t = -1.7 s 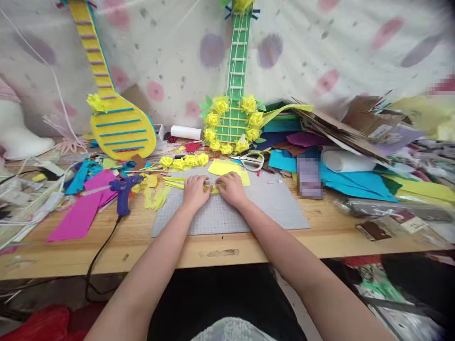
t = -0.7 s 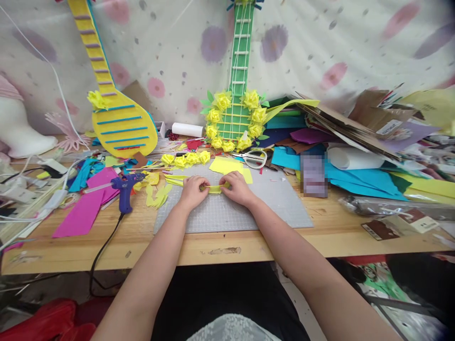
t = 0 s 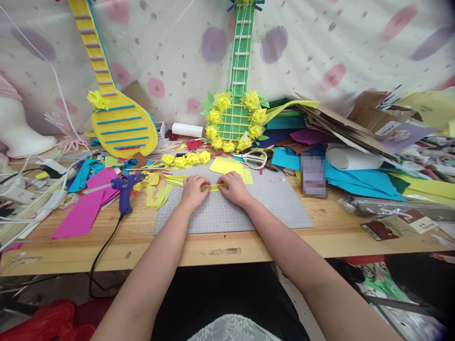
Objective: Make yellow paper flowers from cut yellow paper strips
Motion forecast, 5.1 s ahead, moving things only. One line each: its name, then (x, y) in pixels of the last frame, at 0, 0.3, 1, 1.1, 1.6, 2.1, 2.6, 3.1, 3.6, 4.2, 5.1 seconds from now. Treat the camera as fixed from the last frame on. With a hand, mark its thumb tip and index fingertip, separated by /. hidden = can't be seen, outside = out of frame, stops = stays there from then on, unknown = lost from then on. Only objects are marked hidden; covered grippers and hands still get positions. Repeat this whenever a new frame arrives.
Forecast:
narrow folded yellow paper strip: (214, 188) (216, 189) (216, 185) (216, 184) (214, 182) (215, 182) (216, 180) (215, 178) (192, 166) (179, 171) (179, 170)
yellow paper rectangle: (245, 177) (245, 177) (245, 177) (245, 177) (245, 177) (245, 177) (245, 177) (245, 177) (245, 177) (245, 177) (235, 175)
left hand: (210, 188)/(210, 186) (210, 191)/(212, 190) (217, 188)/(215, 186) (216, 186)/(216, 186) (219, 186)/(215, 189) (216, 184)/(213, 186) (218, 179)/(215, 184) (212, 180)/(203, 185) (178, 182)/(178, 175) (178, 179)/(178, 182) (219, 189)/(220, 183)
right hand: (220, 186)/(218, 186) (222, 189)/(221, 188) (219, 187)/(218, 187) (220, 185)/(218, 185) (217, 183)/(219, 184) (219, 177)/(221, 171) (220, 175)/(223, 175) (222, 174)/(225, 175) (207, 165)/(210, 163) (190, 172)/(192, 169) (250, 180)/(246, 179)

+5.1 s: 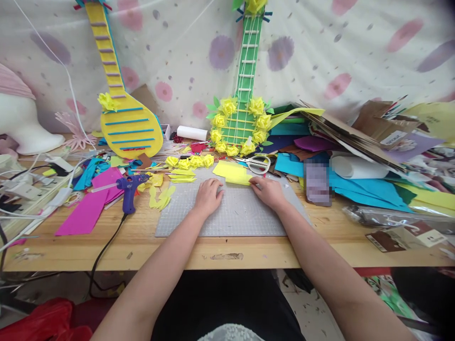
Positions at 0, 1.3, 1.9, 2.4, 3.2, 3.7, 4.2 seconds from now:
yellow paper rectangle: (239, 179) (226, 168) (221, 189) (218, 192) stops
left hand: (221, 192)/(223, 187) (208, 187)/(208, 173) (214, 191)/(211, 181) (208, 191)/(206, 181) (208, 191)/(204, 180) (208, 190)/(210, 191) (220, 194)/(211, 191)
right hand: (253, 185)/(249, 183) (237, 172)/(237, 170) (232, 189)/(232, 184) (230, 194)/(229, 185) (231, 191)/(230, 187) (230, 189)/(229, 190) (222, 192)/(228, 188)

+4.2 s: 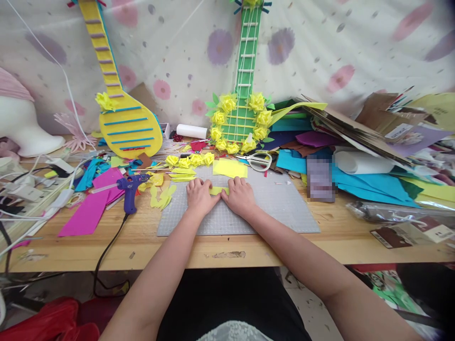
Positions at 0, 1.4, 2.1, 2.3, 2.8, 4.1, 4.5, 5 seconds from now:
yellow paper rectangle: (218, 190) (217, 176) (221, 180) (217, 182) stops
left hand: (221, 192)/(212, 189) (202, 178)/(201, 178) (223, 190)/(219, 190) (213, 190)/(215, 189) (214, 192)/(213, 190) (218, 189)/(217, 189) (218, 189)/(217, 189) (205, 188)/(211, 176)
right hand: (224, 190)/(230, 186) (227, 182)/(226, 165) (226, 183)/(219, 177) (224, 188)/(220, 189) (222, 189)/(221, 189) (222, 187)/(223, 185) (225, 185)/(224, 180) (226, 186)/(224, 179)

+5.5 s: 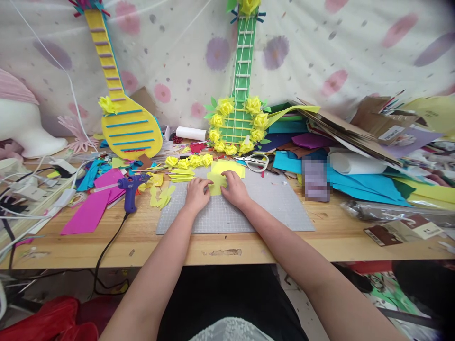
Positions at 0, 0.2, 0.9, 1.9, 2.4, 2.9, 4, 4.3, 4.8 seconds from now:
left hand: (207, 190)/(212, 184) (206, 191)/(216, 186) (204, 191)/(214, 181) (214, 187)/(216, 186) (215, 186)/(217, 182) (213, 185)/(215, 180) (215, 186)/(214, 183) stops
right hand: (223, 186)/(221, 176) (225, 186)/(220, 179) (217, 191)/(218, 187) (217, 189)/(219, 188) (218, 189)/(218, 189) (217, 187)/(217, 184) (220, 188)/(218, 184) (220, 188)/(218, 186) (220, 189)/(219, 188)

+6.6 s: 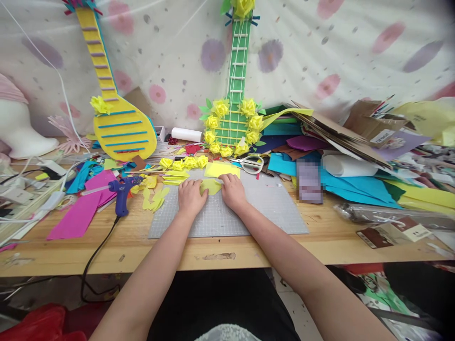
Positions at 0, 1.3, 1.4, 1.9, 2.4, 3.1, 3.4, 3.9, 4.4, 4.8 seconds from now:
left hand: (207, 189)/(203, 183) (202, 192)/(203, 182) (202, 192)/(202, 185) (203, 196)/(205, 196) (207, 193)/(205, 194) (210, 193)/(208, 193) (204, 193)/(208, 193) (200, 192)/(206, 186) (205, 196)/(207, 196) (208, 192)/(211, 185)
right hand: (224, 184)/(218, 178) (218, 193)/(211, 192) (216, 194)/(210, 195) (213, 192)/(214, 193) (213, 191)/(215, 193) (216, 191)/(214, 188) (218, 192)/(214, 188) (216, 195)/(213, 189) (219, 192)/(212, 189) (222, 193)/(214, 187)

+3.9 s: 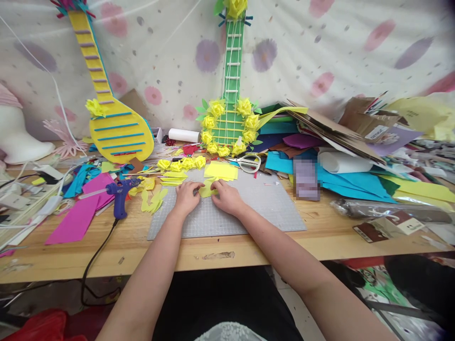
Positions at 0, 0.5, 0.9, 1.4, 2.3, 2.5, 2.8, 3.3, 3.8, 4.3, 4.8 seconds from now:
left hand: (198, 193)/(205, 187) (203, 197)/(205, 197) (207, 193)/(209, 186) (208, 190)/(207, 183) (206, 191)/(206, 184) (206, 191)/(206, 183) (205, 190)/(205, 183) (207, 190)/(206, 191) (202, 193)/(206, 191) (191, 193)/(201, 182) (197, 188)/(198, 185)

